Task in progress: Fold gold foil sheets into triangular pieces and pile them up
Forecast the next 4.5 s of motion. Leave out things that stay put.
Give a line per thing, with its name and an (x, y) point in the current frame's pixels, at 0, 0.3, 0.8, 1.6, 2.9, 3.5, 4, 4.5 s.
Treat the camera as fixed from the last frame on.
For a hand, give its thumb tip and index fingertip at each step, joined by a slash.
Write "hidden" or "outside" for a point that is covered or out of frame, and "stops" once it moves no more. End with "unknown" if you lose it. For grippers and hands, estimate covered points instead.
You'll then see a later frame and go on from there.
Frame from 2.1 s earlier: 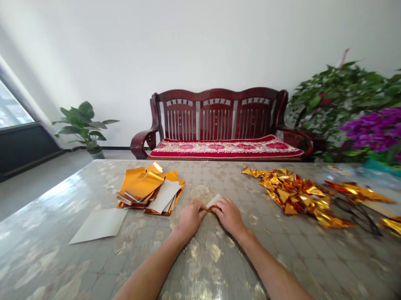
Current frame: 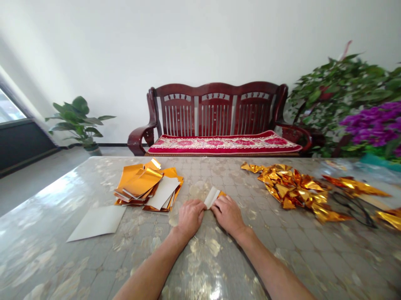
left hand: (202, 209)/(207, 211) (200, 211)/(206, 211) (200, 211)/(207, 213) (204, 214)/(206, 216) (206, 215)/(208, 215) (212, 215)/(215, 212) (206, 210)/(207, 212) (206, 213)/(206, 212)
right hand: (212, 204)/(214, 209) (212, 204)/(214, 209) (212, 203)/(214, 207) (211, 204)/(214, 207) (216, 202)/(214, 200) (214, 201)/(216, 202) (220, 203)/(218, 205) (219, 203)/(217, 204)

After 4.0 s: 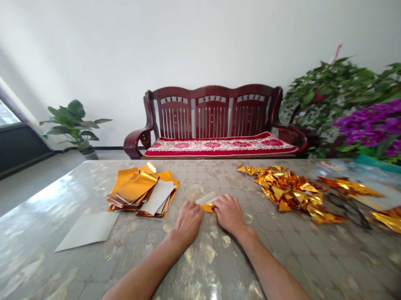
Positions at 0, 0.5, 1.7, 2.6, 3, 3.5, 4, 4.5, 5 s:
small folded gold foil sheet: (207, 203) (207, 205) (207, 207) (206, 211) (207, 210) (209, 219) stops
left hand: (201, 215)/(202, 217) (201, 218)/(201, 217) (208, 221)/(211, 216) (216, 229)/(216, 225) (213, 229)/(218, 223) (200, 208)/(202, 204) (200, 208)/(202, 211) (200, 206)/(200, 212) (200, 205)/(199, 210)
right hand: (216, 207)/(214, 209) (214, 207)/(212, 208) (212, 204)/(214, 197) (212, 205)/(213, 203) (212, 207)/(213, 208) (212, 207)/(210, 209) (213, 207)/(211, 209) (210, 207)/(210, 212) (209, 209)/(210, 214)

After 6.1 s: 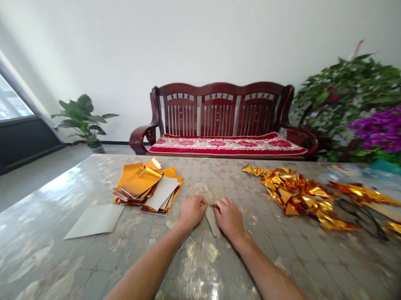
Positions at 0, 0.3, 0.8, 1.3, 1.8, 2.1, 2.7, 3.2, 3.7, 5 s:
left hand: (203, 205)/(205, 207) (203, 205)/(205, 207) (205, 205)/(205, 206) (203, 203)/(205, 205) (203, 203)/(205, 205) (207, 207)/(211, 208) (210, 212)/(212, 211) (211, 211)/(210, 213) (209, 213)/(210, 214) (224, 226)/(219, 223)
right hand: (215, 206)/(214, 207) (216, 207)/(215, 208) (216, 207)/(214, 208) (213, 207)/(213, 210) (214, 208)/(213, 212) (213, 207)/(211, 209) (219, 209)/(212, 206) stops

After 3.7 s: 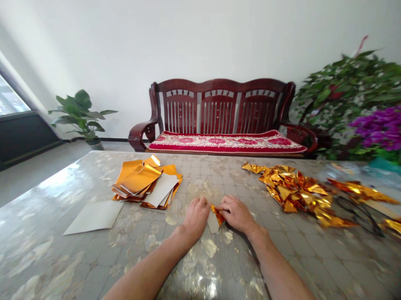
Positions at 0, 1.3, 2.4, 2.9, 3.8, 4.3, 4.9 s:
small folded gold foil sheet: (216, 217) (215, 213) (210, 210) (209, 208) (209, 209) (210, 213) (210, 214)
left hand: (209, 209)/(209, 210) (223, 222)/(218, 220) (205, 218)/(205, 219) (202, 222)/(210, 219) (205, 209)/(203, 200) (202, 207)/(202, 208) (204, 216)/(201, 218)
right hand: (221, 209)/(214, 211) (219, 208)/(213, 212) (216, 214)/(216, 217) (214, 212)/(215, 213) (213, 207)/(215, 203) (214, 207)/(215, 208) (215, 210)/(217, 215)

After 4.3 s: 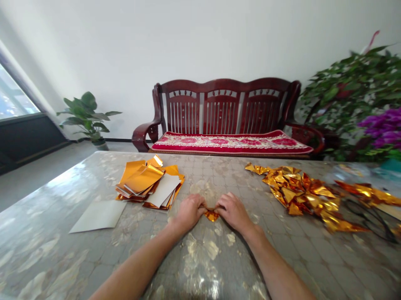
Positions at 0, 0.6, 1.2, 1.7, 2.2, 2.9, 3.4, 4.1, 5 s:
small folded gold foil sheet: (212, 214) (212, 216) (213, 217) (216, 220) (216, 217) (218, 207) (217, 213) (218, 215) (215, 216)
left hand: (204, 209)/(204, 209) (206, 217)/(203, 220) (207, 215)/(205, 209) (210, 222)/(209, 216) (211, 218)/(213, 215) (222, 216)/(222, 213) (215, 203)/(215, 202) (215, 201)/(210, 208) (214, 208)/(210, 210)

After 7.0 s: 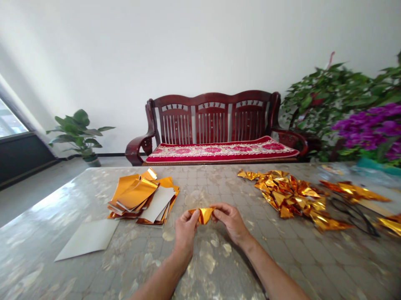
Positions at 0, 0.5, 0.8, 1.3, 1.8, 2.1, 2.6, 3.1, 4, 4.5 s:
left hand: (201, 209)/(200, 217) (203, 213)/(204, 216) (200, 215)/(202, 214) (198, 217)/(202, 218) (197, 218)/(205, 217) (197, 217)/(202, 218) (199, 219)/(200, 223) (198, 221)/(206, 222) (200, 222)/(209, 222) (199, 222)/(206, 224)
right hand: (213, 210)/(210, 207) (215, 209)/(214, 211) (217, 211)/(217, 211) (218, 214)/(213, 216) (218, 215)/(213, 216) (216, 216)/(211, 217) (218, 218)/(210, 220) (217, 219)/(210, 223) (212, 221)/(206, 225) (210, 221)/(205, 226)

